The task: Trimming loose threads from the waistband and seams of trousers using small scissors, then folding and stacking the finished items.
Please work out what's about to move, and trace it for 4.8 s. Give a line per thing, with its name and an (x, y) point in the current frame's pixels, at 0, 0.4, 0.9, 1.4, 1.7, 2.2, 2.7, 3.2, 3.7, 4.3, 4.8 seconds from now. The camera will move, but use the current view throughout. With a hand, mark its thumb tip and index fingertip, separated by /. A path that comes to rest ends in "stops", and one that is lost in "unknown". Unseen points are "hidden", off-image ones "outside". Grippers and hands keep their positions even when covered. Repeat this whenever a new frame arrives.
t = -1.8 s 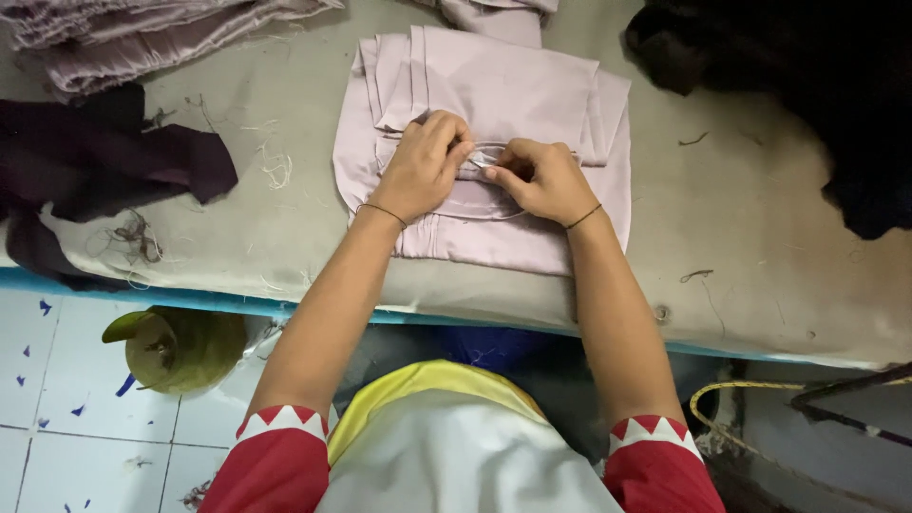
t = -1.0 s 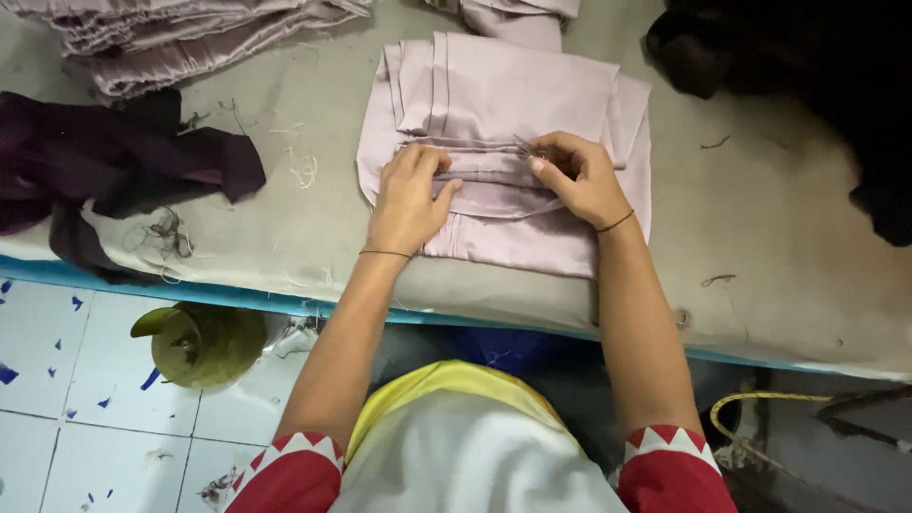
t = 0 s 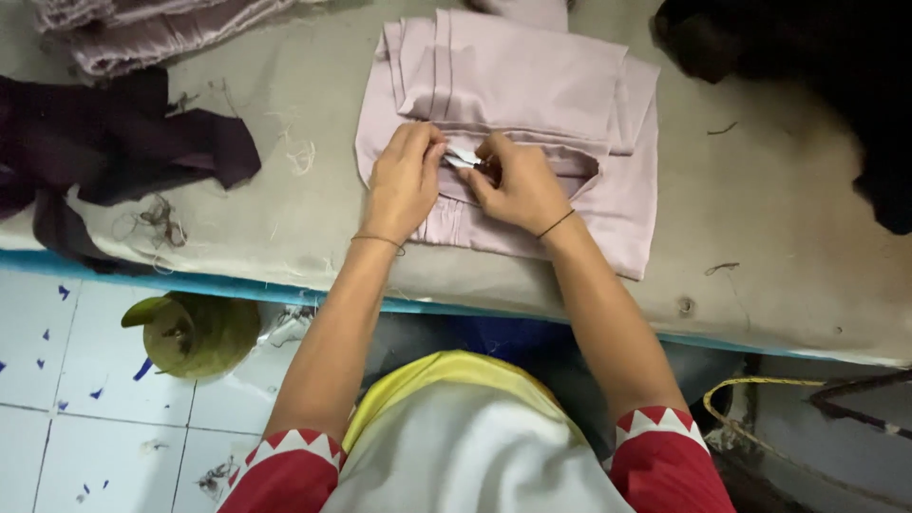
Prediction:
small thread scissors: (472, 161) (472, 162) (613, 176) (609, 184) (621, 158) (613, 145) (650, 267) (652, 235) (414, 160) (599, 219) (640, 258)
left hand: (441, 146)/(442, 143) (444, 146)/(445, 145) (222, 149)/(254, 200) (414, 161)/(403, 161) (418, 125)/(411, 131) (407, 125)/(404, 120) (405, 243)/(397, 193) (390, 146)/(390, 127) (354, 126)/(358, 127) (268, 218)/(213, 171) (419, 218)/(420, 198)
right hand: (467, 175)/(478, 155) (466, 169)/(476, 158) (594, 188)/(591, 150) (592, 192)/(631, 199) (594, 165)/(602, 163) (589, 157)/(607, 149) (610, 284)/(623, 231) (631, 230)/(631, 196) (402, 172)/(408, 156) (567, 236)/(578, 185) (635, 264)/(631, 242)

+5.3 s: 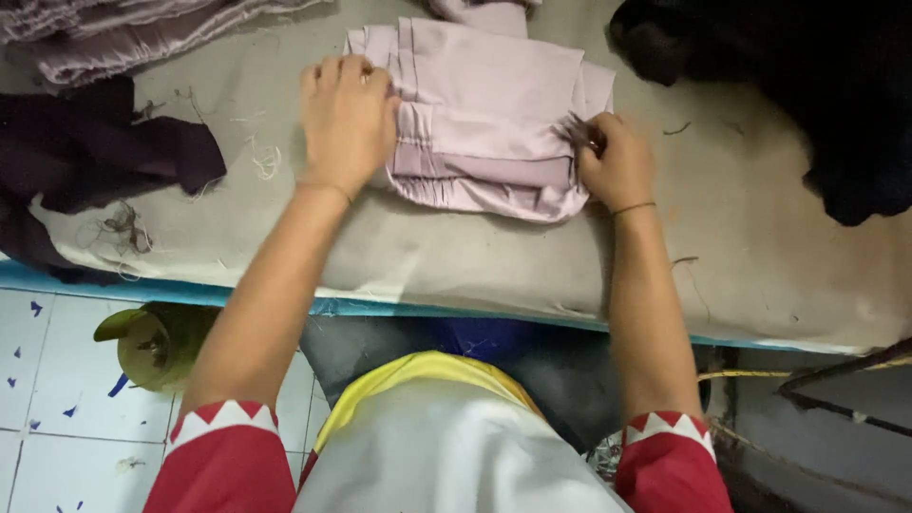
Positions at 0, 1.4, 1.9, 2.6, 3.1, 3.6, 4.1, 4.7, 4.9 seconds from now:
small thread scissors: (583, 133) (624, 202) (628, 201) (422, 236) (521, 297) (569, 167) (601, 206) (592, 69) (585, 58)
pale pink trousers: (482, 125) (470, 134) (472, 135) (473, 135) (468, 151) (473, 151) (468, 149) (470, 151) (476, 155)
left hand: (398, 101)/(381, 86) (522, 156)/(548, 121) (514, 204)/(530, 176) (342, 169)/(346, 165) (329, 239)/(323, 199) (380, 181)/(379, 134) (370, 234)/(375, 185) (386, 107)/(392, 57) (415, 56)/(415, 35)
right hand: (589, 149)/(589, 140) (584, 208)/(615, 189) (587, 209)/(610, 187) (420, 251)/(413, 207) (499, 305)/(480, 279) (545, 189)/(557, 158) (572, 220)/(568, 185) (561, 79)/(573, 60) (562, 86)/(575, 81)

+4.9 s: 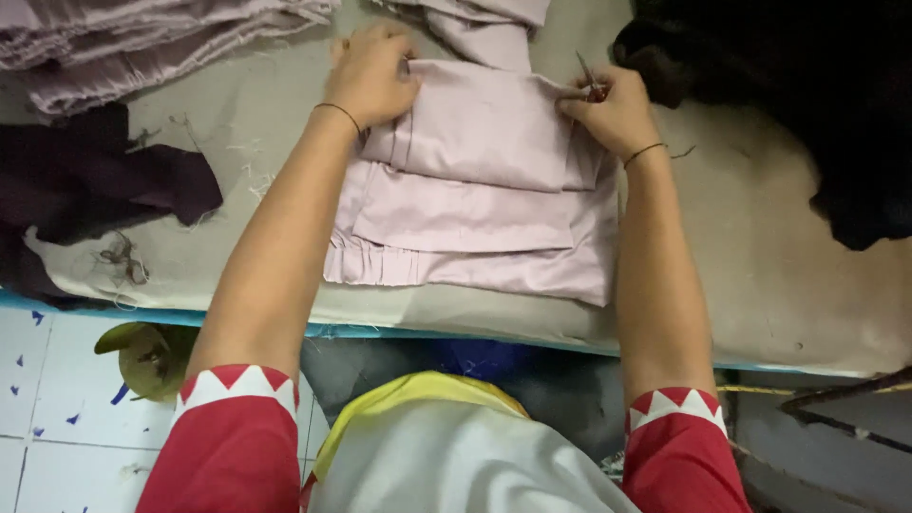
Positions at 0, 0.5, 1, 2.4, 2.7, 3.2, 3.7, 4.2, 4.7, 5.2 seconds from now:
small thread scissors: (590, 81) (659, 234) (573, 254) outside outside (535, 19) outside (579, 225) (667, 317) (640, 215)
pale pink trousers: (477, 178) (472, 187) (470, 185) outside outside stops
pale pink trousers: (477, 29) (477, 29) (477, 29) (477, 29) (477, 29) outside outside (472, 90) (492, 259) (488, 88)
left hand: (416, 78)/(416, 56) (347, 272)/(341, 234) (402, 260)/(353, 224) outside (66, 45)/outside (396, 31)/outside unknown
right hand: (566, 108)/(579, 104) (621, 243)/(625, 253) (527, 274)/(576, 280) outside outside (537, 33)/(535, 8) outside (588, 226)/(569, 198) (666, 326)/(624, 295) (647, 2)/(664, 3)

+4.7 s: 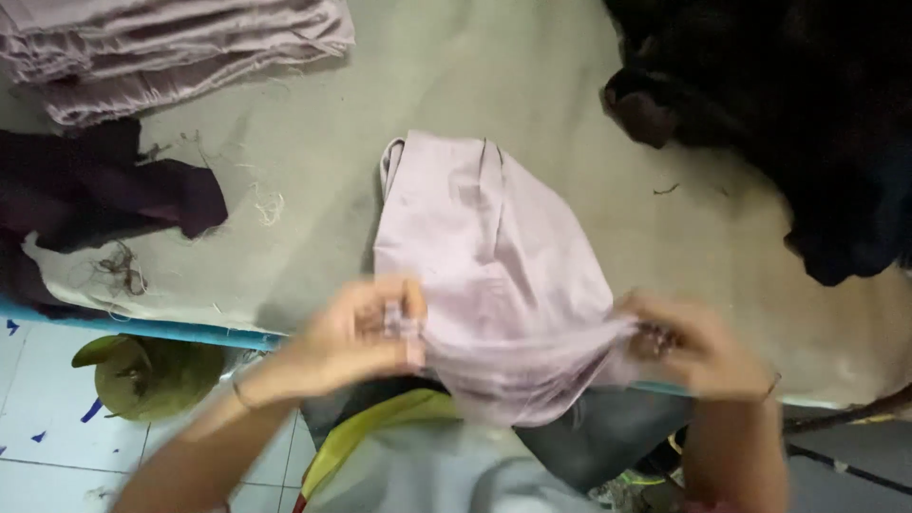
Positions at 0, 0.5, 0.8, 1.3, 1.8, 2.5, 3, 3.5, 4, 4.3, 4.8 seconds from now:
small thread scissors: (653, 339) (627, 244) (616, 202) (678, 188) (641, 234) (627, 211) (628, 233) (606, 233) (637, 227) (632, 152) (651, 95)
pale pink trousers: (492, 278) (489, 121) (491, 121) (487, 120) (485, 146) (489, 146) (477, 148) (478, 148) (477, 142) (485, 103) (478, 88)
left hand: (430, 349)/(408, 335) (422, 57)/outside (441, 229)/(392, 133) (369, 133)/(377, 107) (363, 194)/(365, 145) (341, 189)/(356, 143) (341, 204)/(350, 156) (349, 210)/(360, 177) (368, 188)/(363, 178) (375, 97)/(356, 125) (431, 158)/(426, 132)
right hand: (651, 347)/(612, 318) (633, 55)/(648, 56) (574, 219)/(618, 179) (653, 200)/(645, 180) (605, 256)/(604, 227) (633, 235)/(635, 205) (624, 238)/(634, 229) (607, 242)/(614, 224) (619, 225)/(622, 224) (606, 155)/(639, 178) (643, 113)/(631, 108)

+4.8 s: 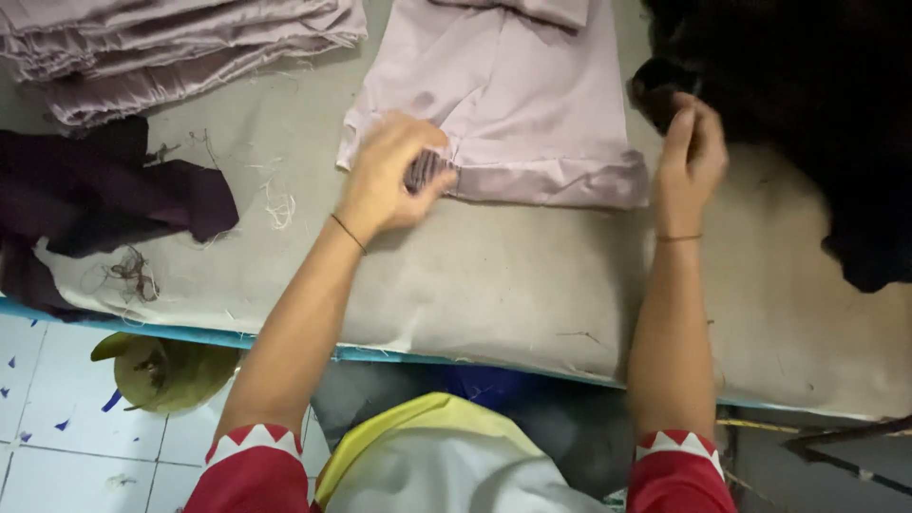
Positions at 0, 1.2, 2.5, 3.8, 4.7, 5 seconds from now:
small thread scissors: (685, 97) (492, 182) (621, 182) (685, 211) (673, 155) (673, 160)
pale pink trousers: (499, 97) (496, 92) (487, 118) (504, 138) (509, 137) (512, 134)
left hand: (447, 167)/(441, 140) (341, 93)/(341, 95) (443, 220)/(447, 202) (383, 199)/(367, 155) outside (480, 168)/(501, 162)
right hand: (676, 117)/(663, 110) (481, 186)/(490, 166) (604, 196)/(619, 192) (656, 217)/(676, 243) (643, 148)/(678, 173) (650, 155)/(663, 173)

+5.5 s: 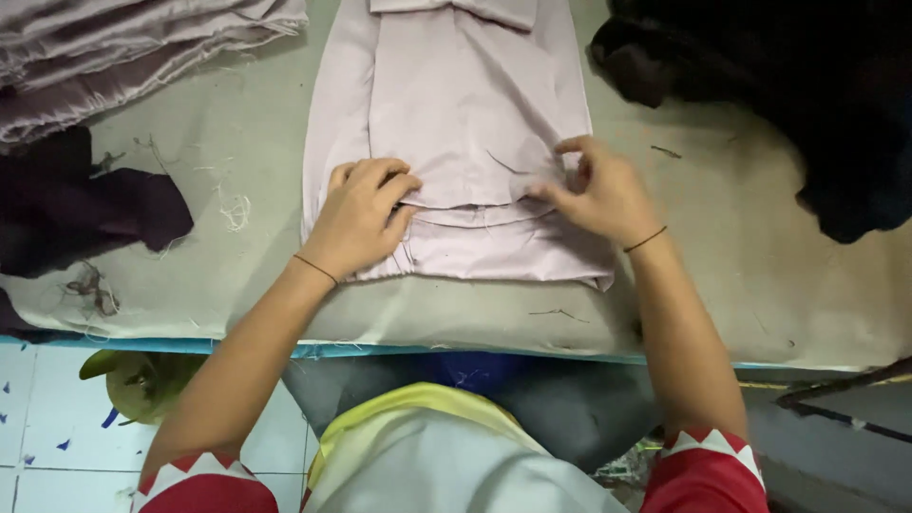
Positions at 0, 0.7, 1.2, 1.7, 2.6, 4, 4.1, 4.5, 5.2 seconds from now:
small thread scissors: (577, 170) (565, 179) (521, 179) (516, 214) (511, 222) (577, 186) (573, 193) (573, 181) (567, 171)
left hand: (413, 213)/(416, 189) (448, 234)/(452, 220) (479, 231)/(476, 223) (480, 237)/(473, 225) (477, 216)/(477, 215) (278, 200)/(266, 203) (360, 216)/(346, 182) (389, 176)/(387, 184) (423, 197)/(432, 172)
right hand: (545, 188)/(564, 152) (542, 192)/(540, 169) (520, 200)/(517, 170) (515, 228)/(507, 204) (512, 232)/(505, 218) (556, 216)/(557, 187) (556, 223)/(555, 193) (564, 191)/(559, 183) (563, 180)/(560, 168)

